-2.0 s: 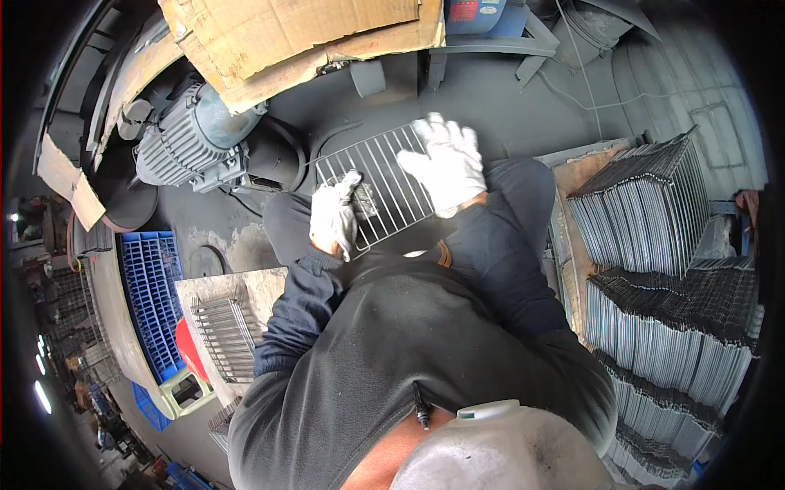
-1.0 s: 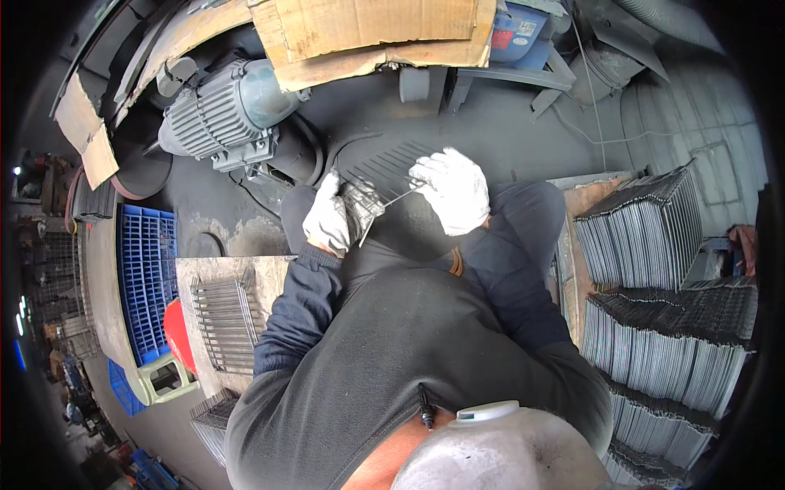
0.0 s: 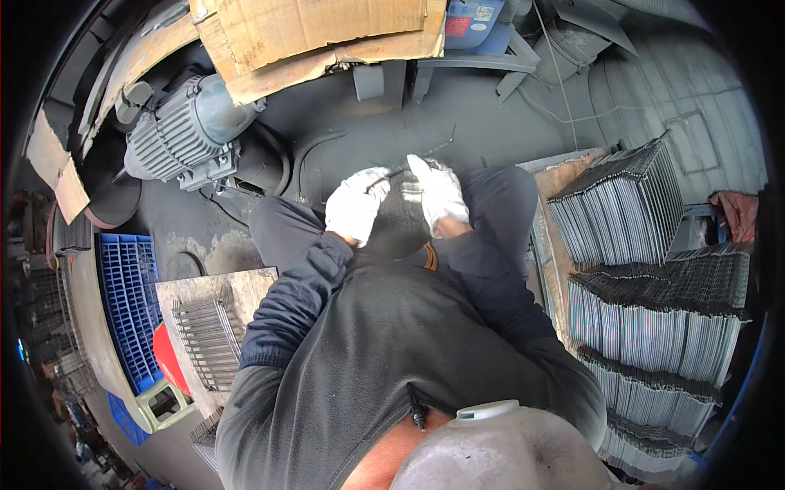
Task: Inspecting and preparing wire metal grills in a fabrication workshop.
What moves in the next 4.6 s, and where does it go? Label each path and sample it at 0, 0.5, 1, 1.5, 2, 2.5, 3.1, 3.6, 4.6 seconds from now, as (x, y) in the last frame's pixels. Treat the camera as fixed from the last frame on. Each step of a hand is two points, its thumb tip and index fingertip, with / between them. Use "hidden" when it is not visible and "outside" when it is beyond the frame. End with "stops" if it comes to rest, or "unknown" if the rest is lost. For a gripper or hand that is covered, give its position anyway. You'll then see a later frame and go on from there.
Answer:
wire metal grill: (383, 180) (385, 177) (401, 178) (399, 177) (388, 179) (375, 164) (358, 155) (353, 146) (351, 153)
left hand: (387, 189)/(384, 175) (362, 192)/(361, 178) (354, 203)/(354, 176) (338, 202)/(337, 175) (311, 190)/(321, 169) (326, 184)/(323, 166) (328, 157)/(327, 155) (321, 147)/(322, 147) (324, 145)/(326, 151)
right hand: (412, 176)/(410, 164) (404, 171)/(421, 136) (464, 159)/(478, 122) (448, 172)/(475, 125) (436, 188)/(461, 132) (424, 147)/(428, 123) (390, 130)/(392, 131) (383, 124)/(386, 123) (384, 125)/(388, 123)

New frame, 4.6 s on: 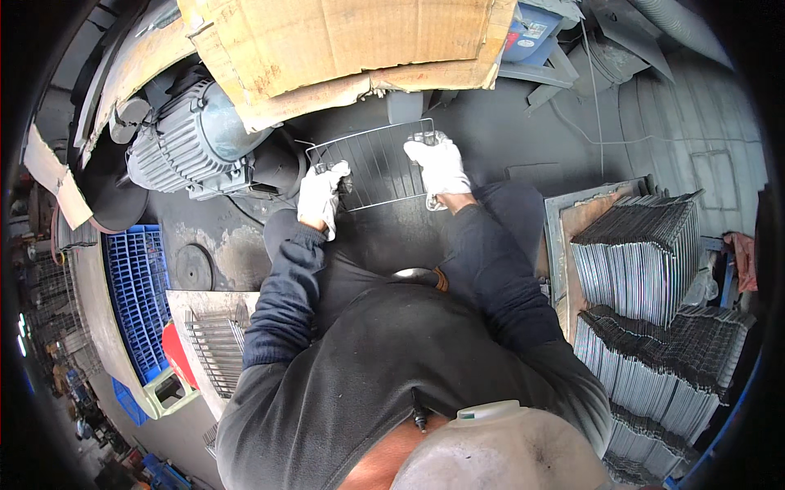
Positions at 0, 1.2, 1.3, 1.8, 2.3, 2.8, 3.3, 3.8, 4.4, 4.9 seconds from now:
wire metal grill: (374, 168) (432, 181) (453, 185) (732, 272) (672, 242) (657, 234) (631, 225) stops
wire metal grill: (216, 350) (216, 350) (216, 350) (216, 350) (216, 350) (216, 350) (216, 350) (227, 344) (222, 352) (296, 310)
left hand: (347, 163)/(348, 168) (405, 205)/(403, 200) (416, 214)/(416, 209) (380, 195)/(383, 206) (394, 205)/(393, 211) (400, 211)/(395, 217) (365, 237)/(359, 232) (208, 335)/(192, 342) (183, 344)/(184, 343) (289, 274)/(272, 253)
right hand: (413, 146)/(417, 143) (486, 189)/(492, 181) (524, 209)/(528, 200) (706, 329)/(723, 331) (689, 280)/(701, 264) (666, 267)/(686, 263) (486, 232)/(499, 211) (415, 254)/(410, 231) (420, 245)/(420, 221) (330, 247)/(322, 223)

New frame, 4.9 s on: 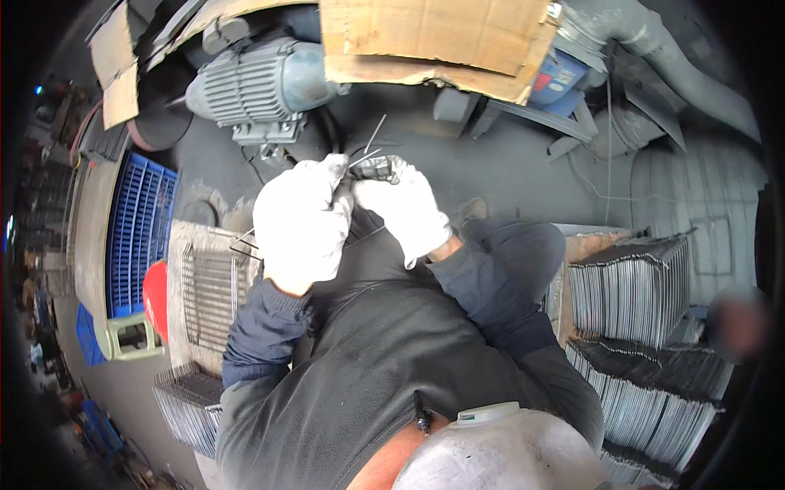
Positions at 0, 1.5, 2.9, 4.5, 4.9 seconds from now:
wire metal grill: (331, 214) (452, 155) (423, 152) (393, 151) (397, 178)
left hand: (332, 188)/(328, 161) (428, 147)/(420, 158) (392, 145)/(391, 153) (349, 146)/(357, 149) (375, 168)/(372, 168)
right hand: (366, 191)/(365, 171) (490, 155)/(492, 154) (458, 146)/(459, 144) (425, 151)/(422, 150) (450, 163)/(466, 138)

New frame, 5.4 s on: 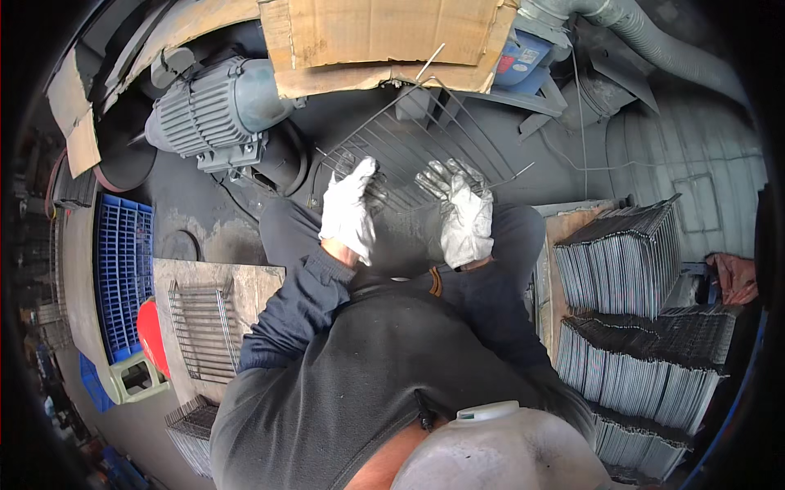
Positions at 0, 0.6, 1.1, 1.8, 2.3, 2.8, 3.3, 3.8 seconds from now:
wire metal grill: (417, 147) (425, 176) (426, 168) (411, 163) (409, 162) (419, 163) (422, 165) (439, 166)
left hand: (373, 170)/(364, 154) (397, 157)/(390, 159) (399, 153)/(395, 155) (381, 157)/(381, 162) (380, 156)/(381, 169) (382, 155)/(384, 165) (390, 162)/(389, 168) (401, 156)/(405, 166)
right hand: (459, 174)/(462, 157) (459, 151)/(458, 153) (462, 152)/(461, 157) (447, 144)/(451, 148) (446, 146)/(449, 146) (452, 145)/(454, 147) (456, 144)/(460, 144) (472, 144)/(475, 145)

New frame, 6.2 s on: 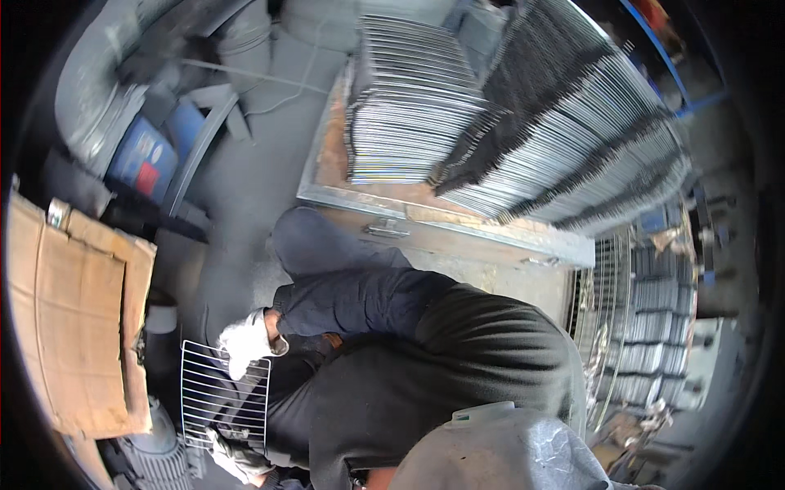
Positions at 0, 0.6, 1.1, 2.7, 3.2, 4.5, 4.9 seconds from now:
wire metal grill: (226, 396) (220, 336) (203, 283) (225, 311) (222, 324) (232, 316) (237, 324)
left hand: (220, 433)/(210, 428) (208, 363)/(185, 352) (200, 346)/(190, 319) (205, 338)/(207, 334) (194, 361)/(204, 356) (201, 336)/(204, 329) (207, 361)/(224, 364)
right hand: (237, 377)/(233, 365) (259, 338)/(247, 322) (261, 275)/(242, 261) (209, 266)/(211, 266) (207, 302)/(220, 297) (230, 284)/(232, 276) (223, 291)/(225, 294)

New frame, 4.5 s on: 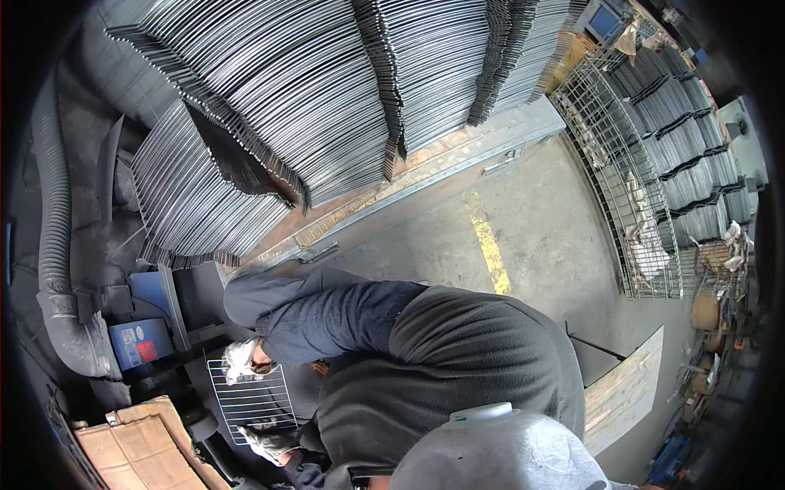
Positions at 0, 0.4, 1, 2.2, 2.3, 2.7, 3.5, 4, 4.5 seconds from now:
wire metal grill: (253, 399) (258, 404) (244, 394) (261, 427) (255, 422) (257, 421) (258, 420) (279, 440) (254, 438)
left hand: (240, 426)/(247, 417) (256, 439)/(267, 435) (245, 418)/(249, 415) (262, 449)/(270, 445) (258, 443)/(263, 439) (260, 443)/(266, 438) (261, 441)/(266, 438) (285, 466)/(287, 459) (273, 460)/(266, 460)
right hand: (232, 383)/(234, 374) (236, 387)/(238, 389) (218, 373)/(220, 370) (235, 408)/(237, 405) (228, 400)/(230, 397) (230, 405)/(232, 401) (228, 402)/(227, 396) (251, 425)/(248, 418) (230, 410)/(220, 410)

